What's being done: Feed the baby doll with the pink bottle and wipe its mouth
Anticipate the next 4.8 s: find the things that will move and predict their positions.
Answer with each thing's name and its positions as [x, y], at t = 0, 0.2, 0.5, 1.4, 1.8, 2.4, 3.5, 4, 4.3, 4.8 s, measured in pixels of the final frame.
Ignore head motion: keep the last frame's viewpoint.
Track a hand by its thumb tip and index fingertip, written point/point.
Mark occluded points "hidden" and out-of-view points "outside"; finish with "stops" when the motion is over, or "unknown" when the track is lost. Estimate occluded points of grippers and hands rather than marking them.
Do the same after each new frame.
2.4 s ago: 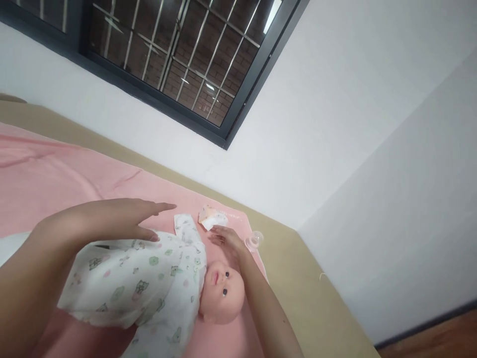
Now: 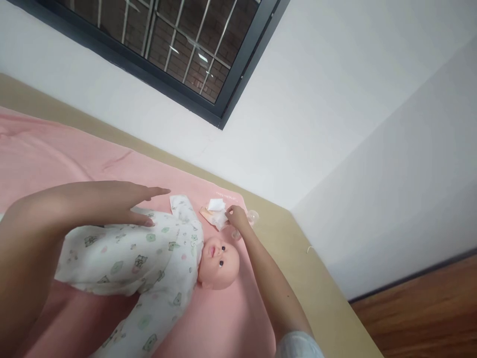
pink baby bottle: [252, 218] [252, 218] [252, 218] [252, 218] [252, 218] [258, 221] [194, 187] [167, 190] [150, 192] [163, 212]
clear bottle cap: [236, 235] [236, 235] [236, 235] [236, 235] [236, 235] [236, 235] [250, 222] [235, 232] [236, 233] [241, 234]
right hand: [228, 215]/[225, 214] [230, 216]/[227, 211] [229, 219]/[226, 218] [226, 235]/[223, 235] [250, 224]/[264, 215] [252, 222]/[265, 216] [244, 224]/[253, 217] [234, 240]/[243, 228] [234, 239]/[244, 227] [245, 232]/[245, 225]

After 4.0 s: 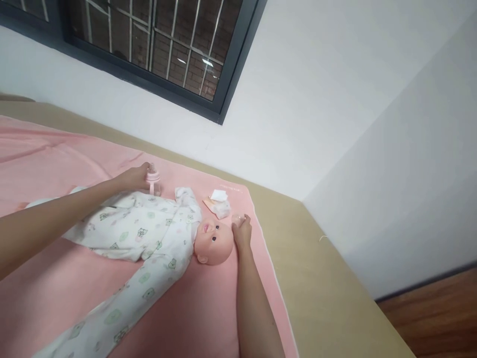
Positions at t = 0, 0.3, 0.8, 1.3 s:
pink baby bottle: [166, 178] [153, 181] [154, 188] [154, 188]
right hand: [235, 225]/[245, 215] [235, 224]/[246, 215] [243, 217]/[245, 211] unknown

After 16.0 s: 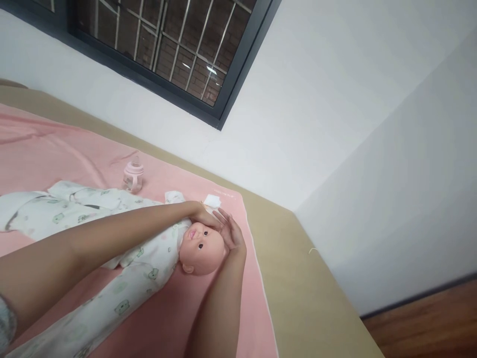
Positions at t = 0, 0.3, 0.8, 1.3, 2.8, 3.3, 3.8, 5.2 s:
white folded tissue: [212, 201] [212, 201] [212, 201] [212, 201] [184, 227] [186, 221] [187, 225] [190, 229]
left hand: [225, 234]/[218, 236] [218, 231]/[210, 234] [199, 201]/[202, 204] [191, 196]/[195, 200] [186, 218]/[191, 225] [187, 226]/[190, 227] [187, 228]/[189, 229] [186, 231]/[190, 235]
right hand: [229, 214]/[220, 211] [226, 213]/[216, 208] [220, 212]/[213, 207] [225, 211]/[215, 205] [221, 216]/[210, 208] [215, 217]/[206, 211] [214, 218]/[206, 212] [212, 219]/[205, 212]

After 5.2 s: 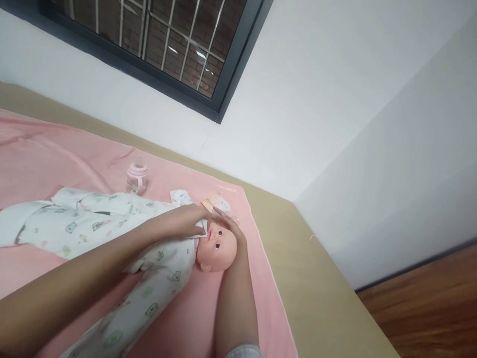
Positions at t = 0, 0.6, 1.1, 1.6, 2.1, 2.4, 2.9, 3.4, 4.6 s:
white folded tissue: [201, 228] [205, 222] [209, 225] [210, 227] [204, 221] [204, 230] [203, 223] [207, 221] [204, 205]
left hand: [202, 232]/[206, 235] [202, 226]/[206, 229] [206, 228]/[213, 233] [205, 229]/[214, 234] [204, 226]/[209, 230] [203, 235]/[207, 240] [201, 227]/[205, 231] [202, 224]/[212, 226] [204, 207]/[210, 197]
right hand: [222, 216]/[214, 210] [221, 217]/[213, 210] [221, 215]/[213, 209] [219, 217]/[213, 209] [221, 217]/[214, 210] [222, 217]/[214, 211] [222, 216]/[214, 210] [220, 217]/[213, 210] [235, 214]/[222, 211]

